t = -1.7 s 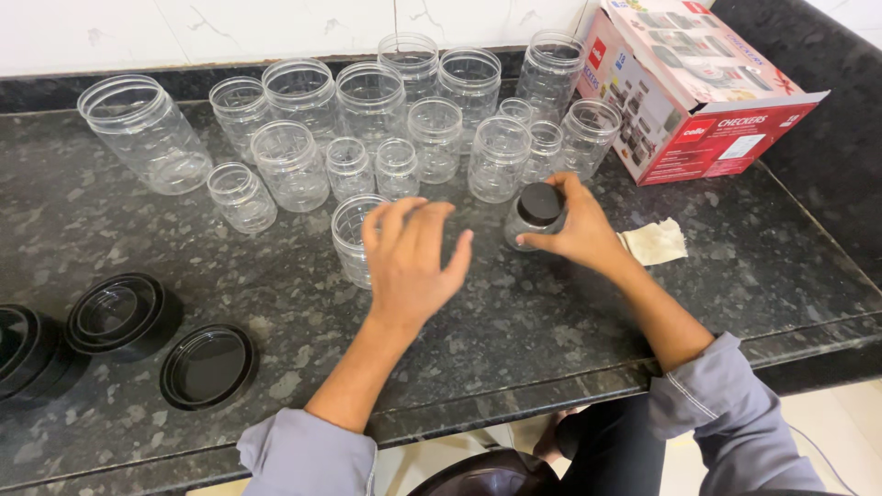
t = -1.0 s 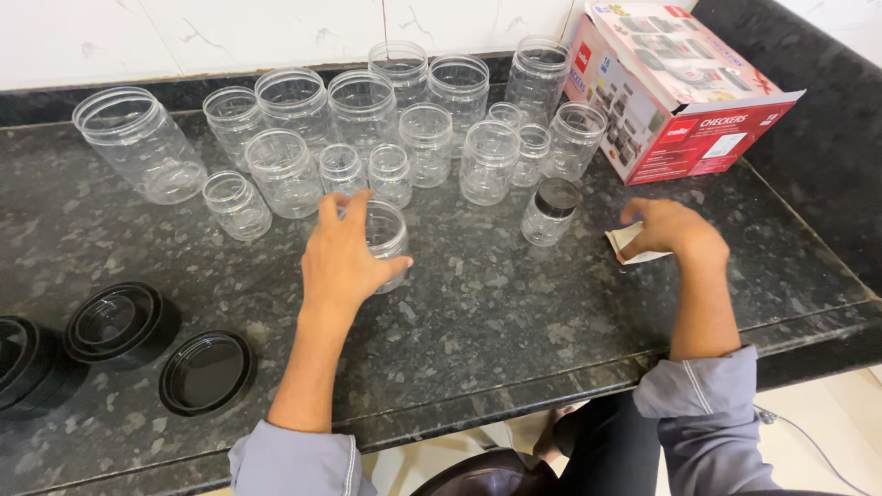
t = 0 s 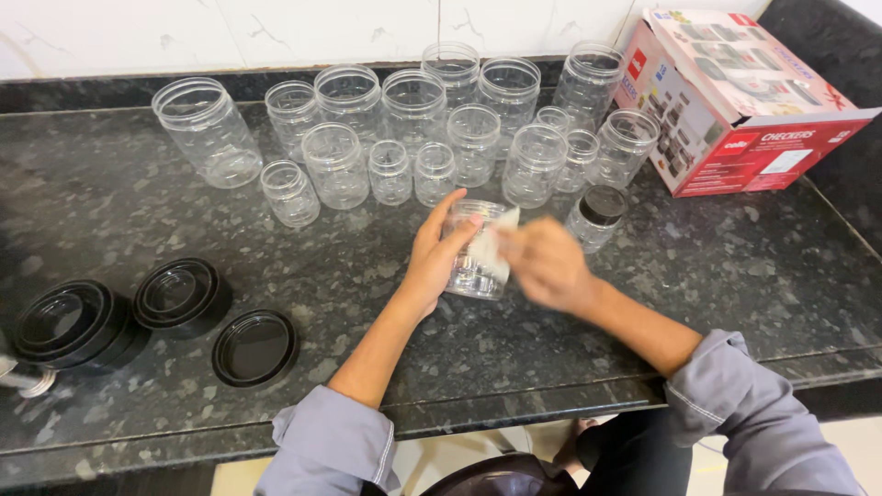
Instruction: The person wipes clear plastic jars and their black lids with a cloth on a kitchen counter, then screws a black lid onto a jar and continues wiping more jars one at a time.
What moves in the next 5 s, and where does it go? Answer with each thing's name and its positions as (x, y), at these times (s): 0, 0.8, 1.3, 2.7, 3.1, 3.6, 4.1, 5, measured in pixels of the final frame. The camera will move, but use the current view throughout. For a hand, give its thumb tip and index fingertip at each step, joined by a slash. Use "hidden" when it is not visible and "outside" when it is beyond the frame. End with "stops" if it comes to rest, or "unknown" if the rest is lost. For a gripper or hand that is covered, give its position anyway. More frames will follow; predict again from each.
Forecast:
medium clear plastic jar: (477, 249) (481, 244) (488, 254) (509, 223) (504, 219) (500, 214) (503, 216) (510, 216)
small off-white cloth: (493, 242) (488, 280) (504, 239) (516, 232) (511, 234) (537, 212) (509, 246) (511, 244)
left hand: (474, 221)/(466, 192) (478, 218)/(470, 195) (481, 223)/(472, 204) (511, 264)/(475, 204) (485, 223)/(470, 222) (478, 219)/(464, 214) (482, 221)/(467, 215) (484, 227)/(467, 199)
right hand: (508, 267)/(496, 258) (518, 288)/(495, 281) (518, 271)/(501, 256) (531, 262)/(504, 244) (525, 256)/(502, 240) (539, 244)/(519, 214) (533, 260)/(510, 239) (533, 264)/(508, 241)

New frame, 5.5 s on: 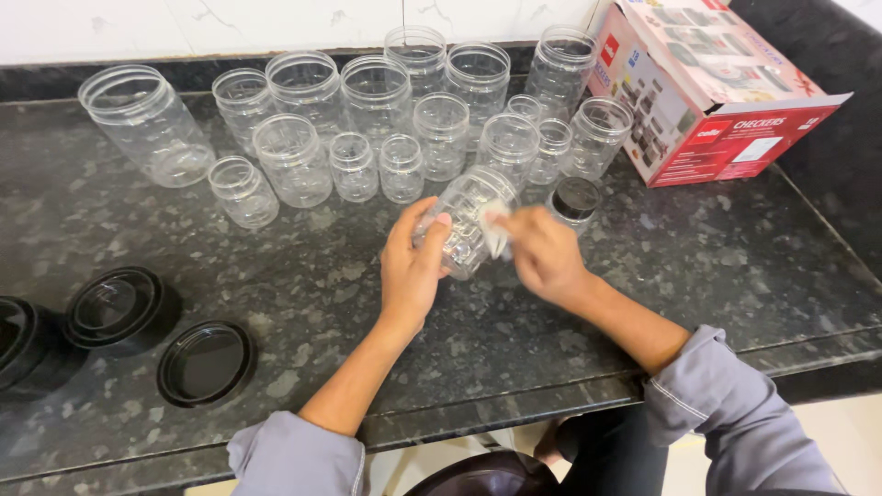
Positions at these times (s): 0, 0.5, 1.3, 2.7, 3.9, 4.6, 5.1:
medium clear plastic jar: (466, 222) (466, 225) (463, 224) (456, 222) (466, 246) stops
small off-white cloth: (495, 229) (504, 212) (503, 217) (498, 200) (491, 212) (479, 227) (487, 222)
left hand: (445, 225)/(437, 207) (446, 222)/(439, 208) (444, 218)/(432, 203) (430, 220)/(424, 207) (482, 271)/(459, 197) (495, 280)/(459, 203) (504, 282)/(456, 207)

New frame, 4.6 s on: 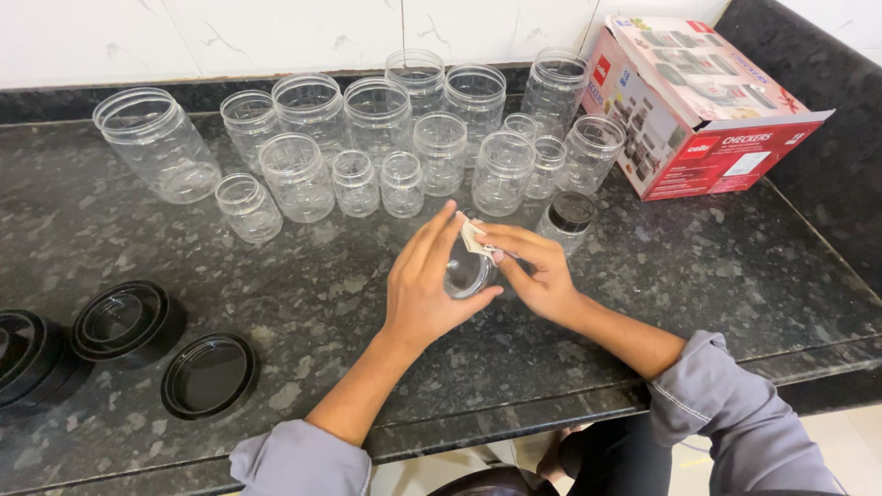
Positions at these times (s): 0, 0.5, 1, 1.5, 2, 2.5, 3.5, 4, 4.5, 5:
medium clear plastic jar: (464, 265) (468, 262) (475, 266) (476, 268) (478, 268) (466, 260) (462, 260) (466, 260) (455, 241) (473, 245)
small off-white cloth: (477, 238) (484, 234) (481, 252) (479, 264) (482, 245) (477, 271) (481, 251) (463, 280) (513, 233) (508, 217)
left hand: (492, 290)/(456, 216) (501, 293)/(453, 219) (510, 294)/(444, 207) (509, 301)/(450, 210) (487, 294)/(467, 217) (484, 283)/(461, 212) (478, 286)/(445, 203) (480, 273)/(441, 200) (489, 282)/(433, 199) (474, 288)/(434, 216)
right hand: (497, 253)/(480, 236) (502, 250)/(487, 233) (505, 265)/(481, 255) (508, 278)/(477, 261) (507, 269)/(489, 264) (501, 279)/(482, 277) (506, 267)/(484, 263) (505, 280)/(477, 276) (504, 241)/(494, 220) (517, 221)/(507, 202)

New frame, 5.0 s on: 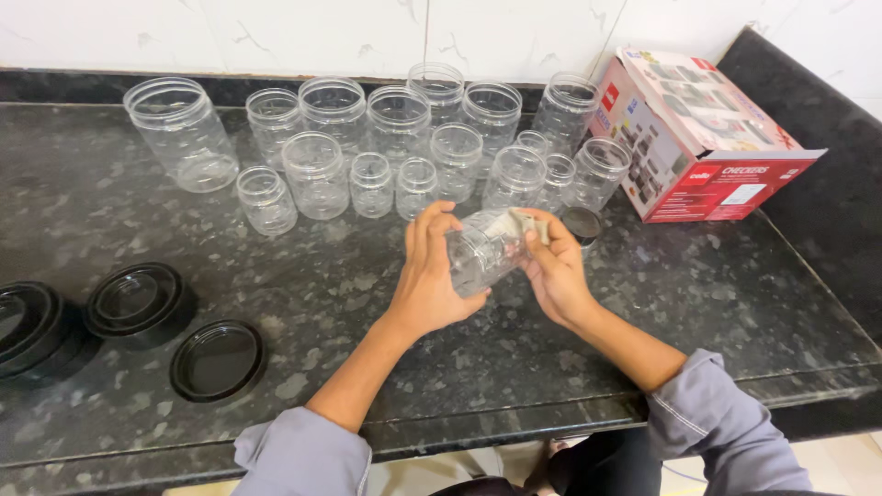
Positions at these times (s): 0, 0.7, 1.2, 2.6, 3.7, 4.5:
medium clear plastic jar: (487, 249) (469, 247) (471, 245) (472, 243) (469, 243) (454, 235)
small off-white cloth: (521, 226) (476, 229) (478, 235) (470, 250) (471, 236) (475, 242)
left hand: (486, 291)/(455, 218) (474, 282)/(439, 210) (468, 284)/(438, 206) (474, 279)/(445, 218) (472, 279)/(446, 221) (453, 247)/(422, 220)
right hand: (530, 230)/(520, 212) (483, 262)/(466, 229) (501, 266)/(480, 246) (501, 270)/(474, 253) (501, 265)/(475, 247) (498, 271)/(473, 259)

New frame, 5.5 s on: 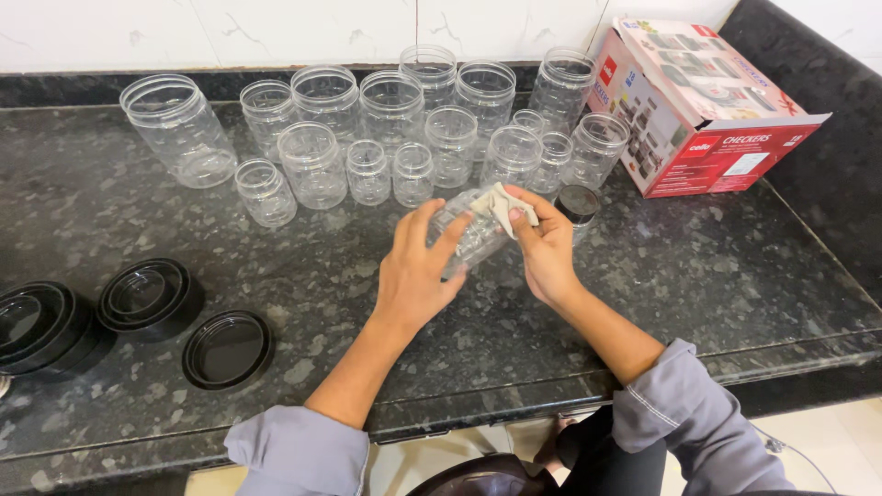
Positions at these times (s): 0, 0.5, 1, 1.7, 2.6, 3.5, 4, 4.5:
medium clear plastic jar: (471, 229) (460, 230) (466, 227) (463, 230) (448, 225) (451, 217) (465, 225) (457, 227)
small off-white cloth: (504, 208) (486, 210) (457, 234) (461, 231) (488, 195) (503, 204) (454, 245) (488, 215)
left hand: (466, 274)/(466, 211) (476, 265)/(436, 205) (471, 268)/(434, 205) (471, 264)/(433, 204) (430, 222)/(443, 233) (443, 227)/(405, 203) (463, 267)/(429, 202) (469, 264)/(419, 206)
right hand: (512, 210)/(506, 188) (498, 238)/(478, 212) (489, 265)/(459, 244) (494, 257)/(467, 243) (503, 243)/(476, 226) (504, 215)/(496, 193) (487, 259)/(459, 236) (504, 235)/(481, 213)

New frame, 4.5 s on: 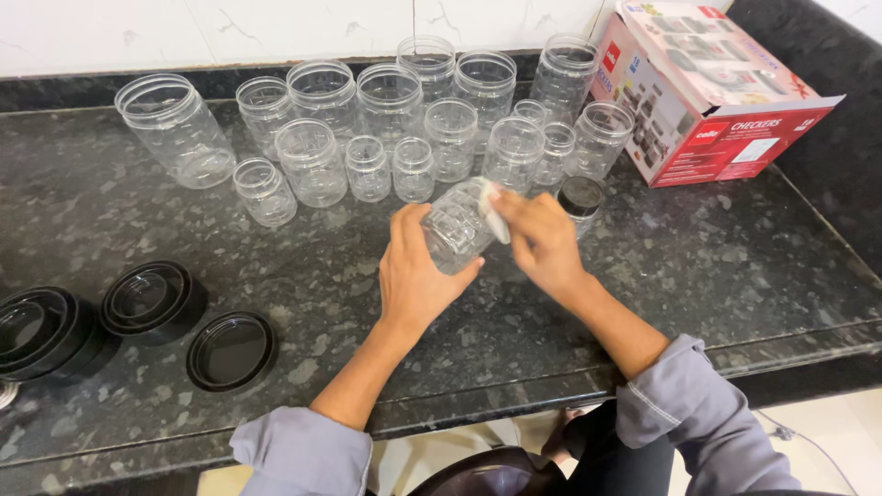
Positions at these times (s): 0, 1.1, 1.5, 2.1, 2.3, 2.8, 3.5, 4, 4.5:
medium clear plastic jar: (462, 225) (452, 219) (456, 221) (459, 226) (453, 235) (445, 229) (474, 199) (440, 227) (432, 224)
small off-white cloth: (493, 212) (488, 202) (505, 210) (479, 234) (449, 239) (430, 239) (452, 221) (422, 235) (425, 235)
left hand: (474, 262)/(422, 205) (439, 218)/(431, 228) (444, 224)/(417, 205) (435, 217)/(425, 191) (438, 216)/(434, 205) (433, 212)/(420, 196) (445, 229)/(406, 198) (444, 226)/(409, 204) (441, 224)/(396, 203)
right hand: (510, 232)/(486, 210) (510, 235)/(487, 214) (520, 215)/(512, 200) (499, 238)/(487, 221) (482, 280)/(452, 263) (478, 320)/(436, 262) (483, 255)/(466, 226) (473, 319)/(442, 255) (465, 314)/(441, 250)

